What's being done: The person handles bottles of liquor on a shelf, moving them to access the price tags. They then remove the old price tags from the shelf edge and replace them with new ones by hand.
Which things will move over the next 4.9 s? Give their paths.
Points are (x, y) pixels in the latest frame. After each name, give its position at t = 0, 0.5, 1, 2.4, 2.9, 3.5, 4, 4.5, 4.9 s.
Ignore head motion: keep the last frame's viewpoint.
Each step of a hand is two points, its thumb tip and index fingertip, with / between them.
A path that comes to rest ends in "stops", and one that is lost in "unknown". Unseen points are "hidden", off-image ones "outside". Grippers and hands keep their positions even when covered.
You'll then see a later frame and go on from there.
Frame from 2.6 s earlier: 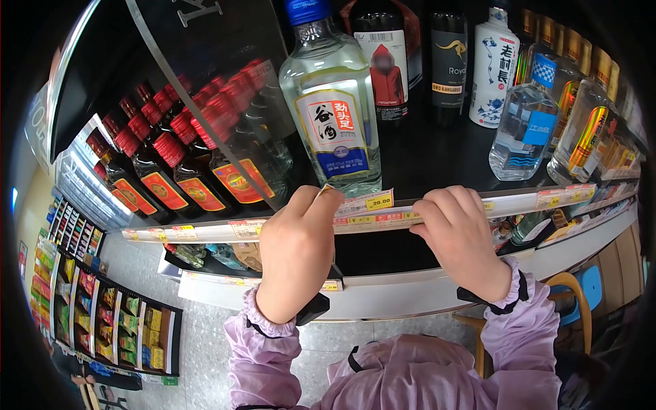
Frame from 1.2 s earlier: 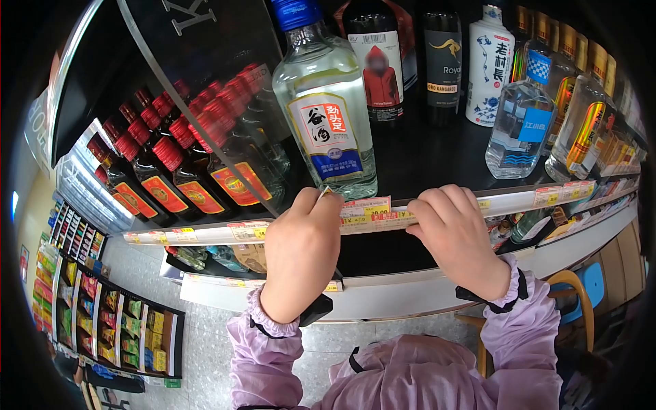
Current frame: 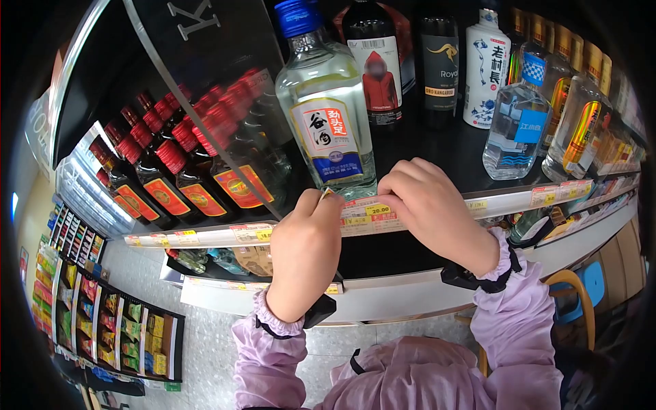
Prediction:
red and yellow 20.00 price tag: (367, 210) (366, 211) (360, 213) (349, 213) stops
red and yellow 47.5 price tag: hidden hidden hidden (423, 273) (471, 261) (494, 253) (493, 260) (521, 223) (525, 193)
small yellow and white price tag: (326, 193) (328, 191) (322, 192) hidden hidden hidden hidden (491, 239) (510, 190)
left hand: (334, 211)/(337, 203) (336, 207)/(337, 201) (325, 217)/(330, 199) (433, 285)/(434, 234) (466, 275)/(480, 236) (486, 264)/(491, 249) (485, 269)/(488, 259) (496, 242)/(498, 226) (513, 193)/(518, 172)
right hand: (386, 202)/(390, 192) (387, 201)/(392, 197) (379, 204)/(384, 199) (437, 280)/(446, 271) (486, 258)/(483, 254) (509, 249)/(506, 241) (510, 256)/(507, 248) (536, 222)/(537, 216) (538, 190)/(537, 185)

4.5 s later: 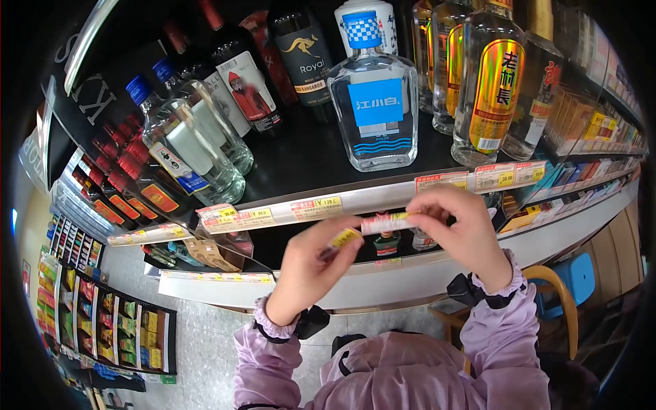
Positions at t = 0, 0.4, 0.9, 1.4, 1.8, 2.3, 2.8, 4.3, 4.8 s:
red and yellow 47.5 price tag: (385, 222) (373, 186) (375, 181) (374, 186) (377, 187) (375, 191) (370, 194) (367, 198) (382, 194)
small yellow and white price tag: (342, 239) (338, 185) (342, 176) (347, 180) (342, 192) (337, 207) (331, 222) (321, 258) (307, 256)
left hand: (351, 243)/(355, 225) (349, 189)/(349, 163) (348, 179)/(352, 155) (348, 187)/(355, 166) (352, 189)/(360, 178) (348, 203)/(357, 187) (339, 225)/(346, 207) (320, 263)/(330, 251) (305, 265)/(313, 246)
right hand: (412, 221)/(413, 213) (405, 180)/(405, 175) (402, 174)/(403, 172) (402, 181)/(403, 178) (395, 182)/(397, 174) (392, 180)/(395, 175) (381, 183)/(386, 179) (380, 215)/(371, 196) (342, 233)/(339, 220)

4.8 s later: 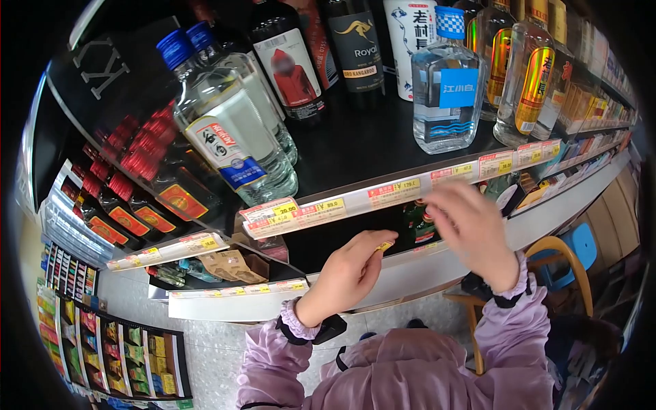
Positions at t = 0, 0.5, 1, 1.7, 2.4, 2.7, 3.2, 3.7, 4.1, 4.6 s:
red and yellow barcode price tag: hidden (339, 264) (334, 271) (353, 276) (372, 280) (391, 268) (400, 272) (395, 275) (386, 275) (410, 273)
small yellow and white price tag: (384, 246) hidden hidden (342, 278) (361, 277) (368, 277) (371, 258) (374, 257) (358, 258) (380, 258)
left hand: (380, 256)/(392, 233) (347, 273)/(347, 234) (332, 281)/(338, 249) (334, 282)/(343, 274) (362, 283)/(371, 280) (366, 281)/(376, 274) (357, 275)/(375, 275) (377, 283)/(379, 274) (366, 280)/(364, 275) (385, 278)/(385, 274)
right hand: (433, 213)/(432, 199) (349, 266)/(355, 255) (343, 266)/(345, 263) (349, 269)/(351, 267) (380, 275)/(383, 273) (404, 263)/(406, 262) (415, 268)/(418, 263) (408, 270)/(412, 265) (404, 272)/(406, 266) (430, 268)/(429, 259)

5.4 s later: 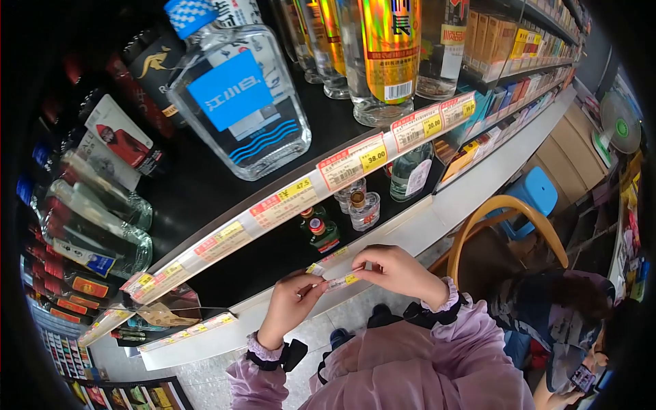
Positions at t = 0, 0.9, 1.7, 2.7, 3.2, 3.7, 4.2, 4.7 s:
red and yellow barcode price tag: (341, 281) (416, 212) (416, 204) stops
small yellow and white price tag: (315, 270) (409, 208) (407, 195) (406, 198) (406, 197) (406, 223) (385, 239) (379, 245)
left hand: (326, 286)/(324, 282) (415, 223)/(411, 222) (407, 209)/(405, 209) (409, 209)/(404, 211) (406, 210)/(405, 210) (403, 235)/(414, 213) (387, 251)/(384, 222) (369, 252)/(368, 251)
right hand: (359, 276)/(358, 267) (430, 219)/(429, 214) (430, 203)/(426, 199) (430, 199)/(429, 200) (429, 199)/(428, 200) (420, 211)/(415, 204) (395, 234)/(393, 231) (389, 237)/(387, 235)

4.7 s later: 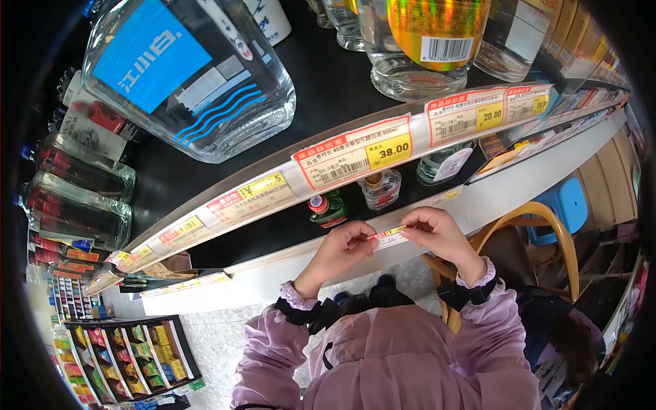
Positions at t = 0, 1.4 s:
small yellow and white price tag: (388, 238) (398, 213)
left hand: (376, 244)/(375, 241) (381, 220)/(380, 214)
right hand: (402, 232)/(401, 228) (413, 208)/(411, 204)

